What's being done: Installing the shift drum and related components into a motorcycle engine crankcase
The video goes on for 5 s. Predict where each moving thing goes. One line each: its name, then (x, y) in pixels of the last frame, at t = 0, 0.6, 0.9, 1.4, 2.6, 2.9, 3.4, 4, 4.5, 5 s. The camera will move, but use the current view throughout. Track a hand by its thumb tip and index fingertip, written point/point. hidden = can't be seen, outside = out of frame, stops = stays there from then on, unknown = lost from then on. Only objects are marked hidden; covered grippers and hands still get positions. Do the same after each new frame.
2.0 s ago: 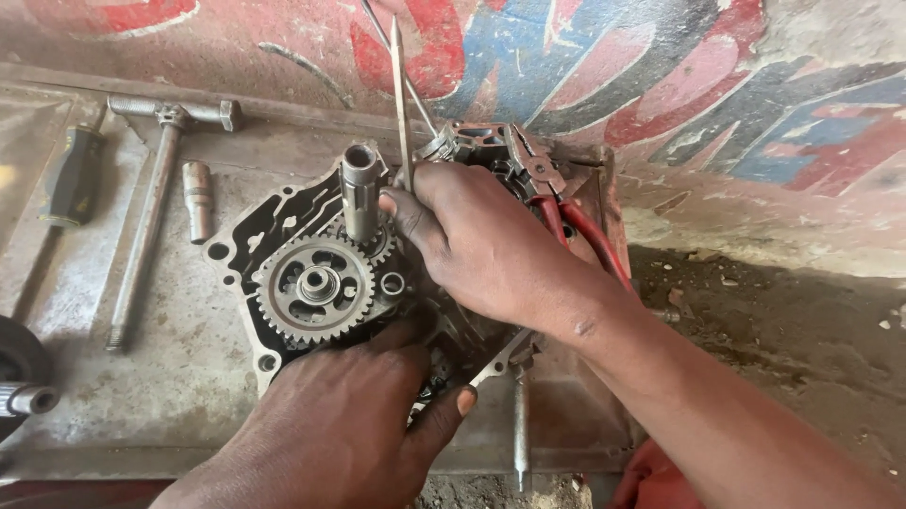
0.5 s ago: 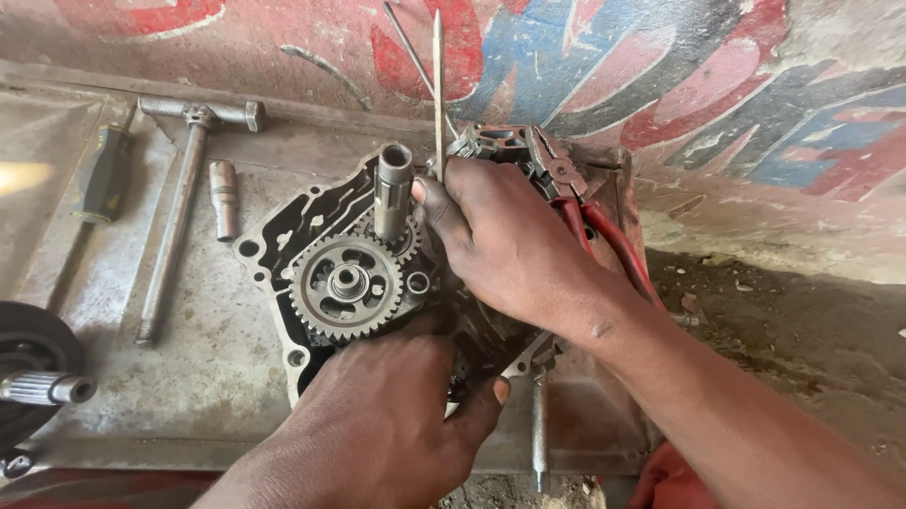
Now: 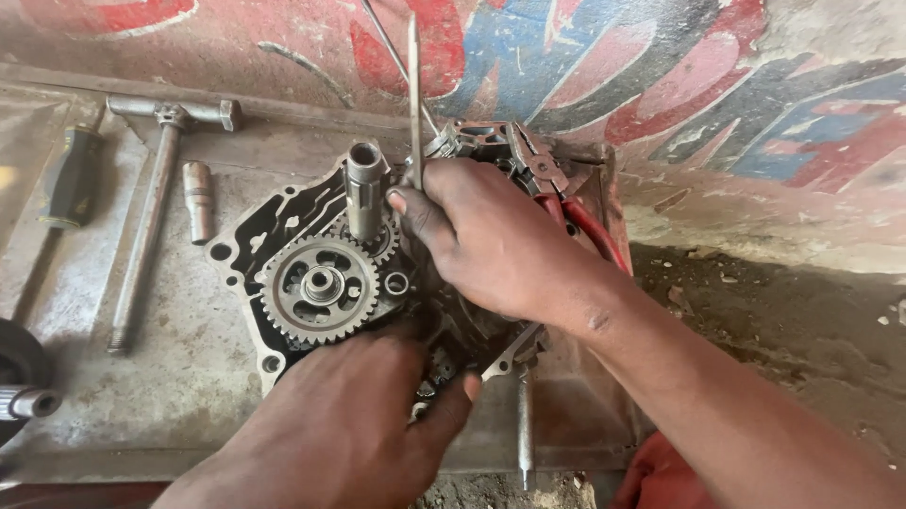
long metal screwdriver shaft: (416, 124) (421, 123) (422, 124) (433, 124) (477, 154) (470, 170) (488, 170) (464, 154) (461, 160) (478, 158)
left hand: (476, 390)/(425, 392) (462, 398)/(425, 392) (474, 397)/(438, 375) (481, 397)/(438, 380) (468, 399)/(412, 404) (461, 406)/(402, 406) (456, 404)/(399, 409) (457, 402)/(407, 393) (462, 395)/(406, 407) (464, 393)/(407, 402)
right hand: (388, 195)/(433, 237) (396, 186)/(421, 222) (398, 187)/(434, 225) (402, 186)/(447, 225) (427, 200)/(427, 243) (422, 234)/(432, 267) (437, 207)/(447, 252) (422, 192)/(449, 246) (419, 203)/(442, 252) (437, 190)/(457, 237)

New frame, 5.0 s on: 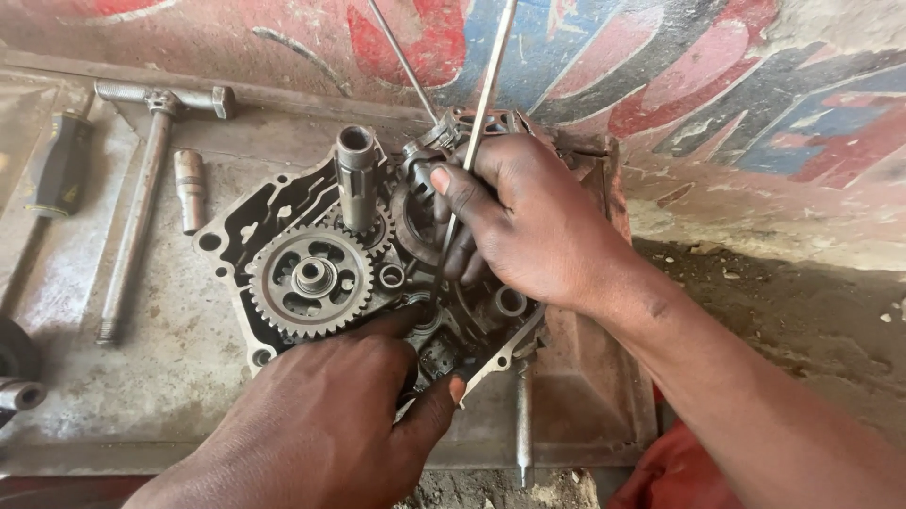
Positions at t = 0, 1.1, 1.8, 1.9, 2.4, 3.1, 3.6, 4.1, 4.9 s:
long metal screwdriver shaft: (474, 141) (523, 219) (573, 66) (550, 100) (474, 175) (486, 161) (508, 171) (511, 172) (492, 163)
left hand: (458, 386)/(399, 395) (457, 387)/(402, 372) (459, 387)/(400, 381) (459, 387)/(400, 379) (458, 386)/(395, 392) (457, 385)/(396, 389) (455, 386)/(401, 373) (457, 385)/(399, 390) (456, 385)/(395, 397)
right hand: (431, 175)/(452, 225) (468, 171)/(465, 113) (558, 73)/(519, 58) (547, 84)/(513, 100) (424, 242)/(427, 260) (432, 213)/(448, 247) (458, 198)/(475, 227) (467, 195)/(483, 236) (437, 207)/(465, 250)

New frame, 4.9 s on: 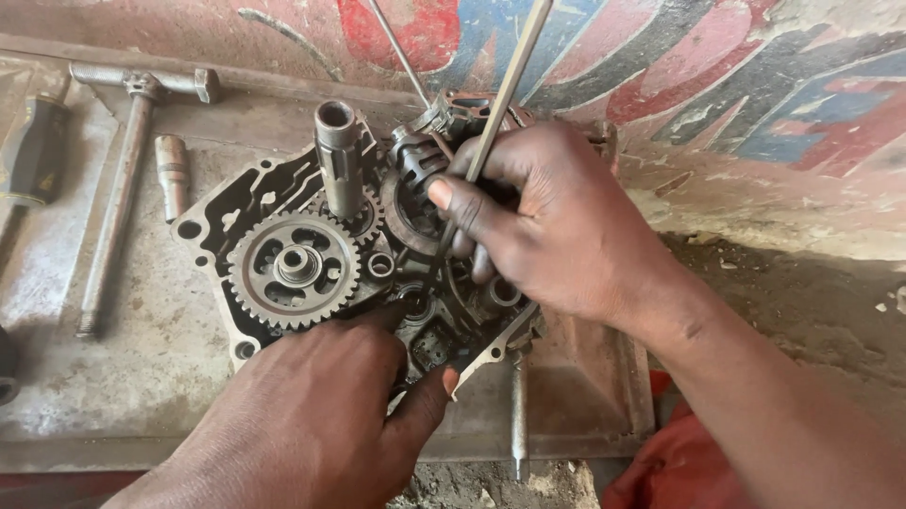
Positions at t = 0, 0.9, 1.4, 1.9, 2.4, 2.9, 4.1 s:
long metal screwdriver shaft: (484, 146) (512, 163) (510, 160) (507, 159) (506, 158) (507, 156) (524, 147)
left hand: (449, 378)/(386, 390) (449, 378)/(392, 380) (449, 380)/(387, 386) (454, 379)/(386, 386) (454, 377)/(391, 379) (455, 376)/(400, 372) (456, 373)/(392, 389)
right hand: (427, 193)/(456, 239) (464, 199)/(473, 221) (450, 201)/(461, 237) (453, 194)/(463, 231) (457, 183)/(468, 226) (448, 195)/(468, 244) (472, 160)/(484, 210)

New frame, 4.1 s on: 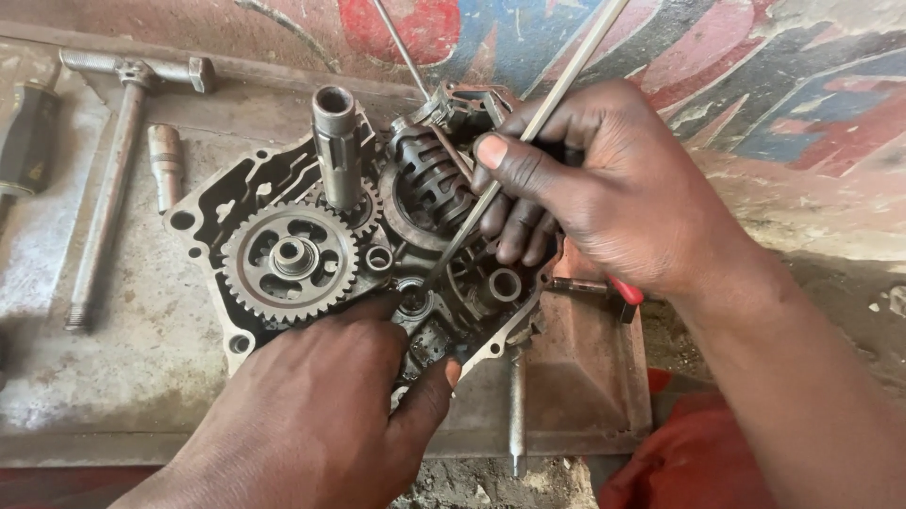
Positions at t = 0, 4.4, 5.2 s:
long metal screwdriver shaft: (527, 139) (397, 195) (397, 195)
grooved shift drum: (436, 175) (483, 166) (501, 249)
left hand: (455, 369)/(389, 385) (417, 245)/(421, 198) (435, 290)/(437, 270)
right hand: (474, 151)/(485, 203) (517, 195)/(432, 142) (541, 292)/(455, 239)

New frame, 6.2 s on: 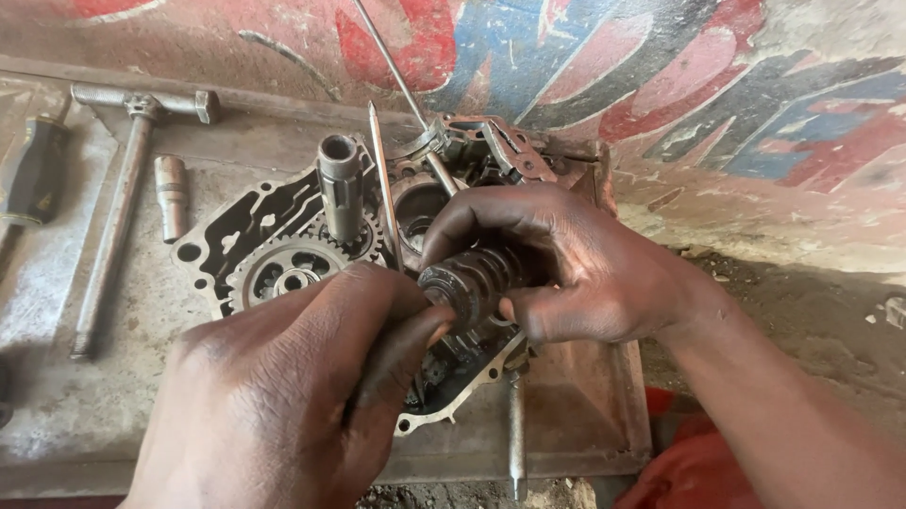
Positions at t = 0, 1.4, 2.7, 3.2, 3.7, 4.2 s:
grooved shift drum: (474, 281) (482, 288) (507, 299) (492, 306) (499, 238) (488, 219)
left hand: (432, 331)/(412, 332) (467, 355)/(412, 354) (449, 352)/(442, 339) (448, 377)/(433, 392) (446, 420)/(424, 412) (456, 411)/(447, 360)
right hand: (493, 315)/(428, 267) (516, 324)/(423, 288) (533, 325)/(443, 295) (525, 338)/(448, 315) (543, 259)/(460, 224) (526, 239)/(458, 209)

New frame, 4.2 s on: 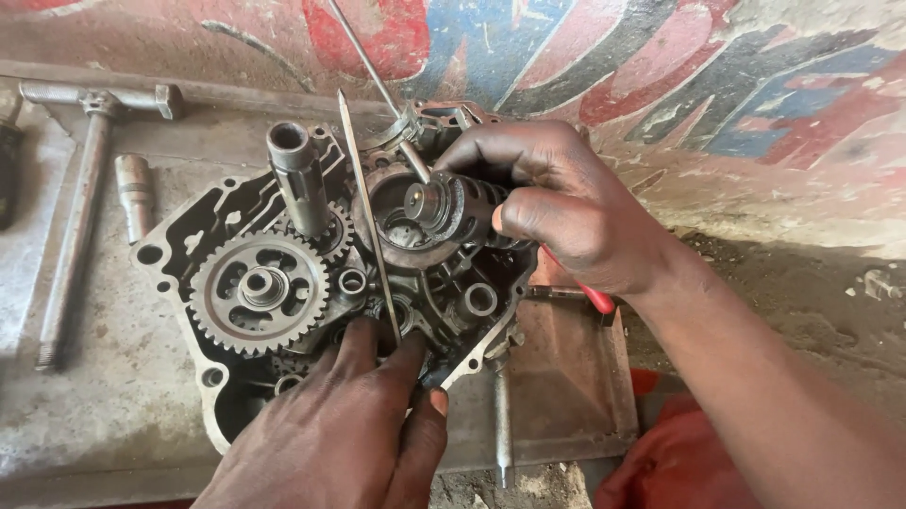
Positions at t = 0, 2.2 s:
grooved shift drum: (464, 209) (457, 239)
right hand: (503, 229)/(434, 200) (476, 286)/(426, 219)

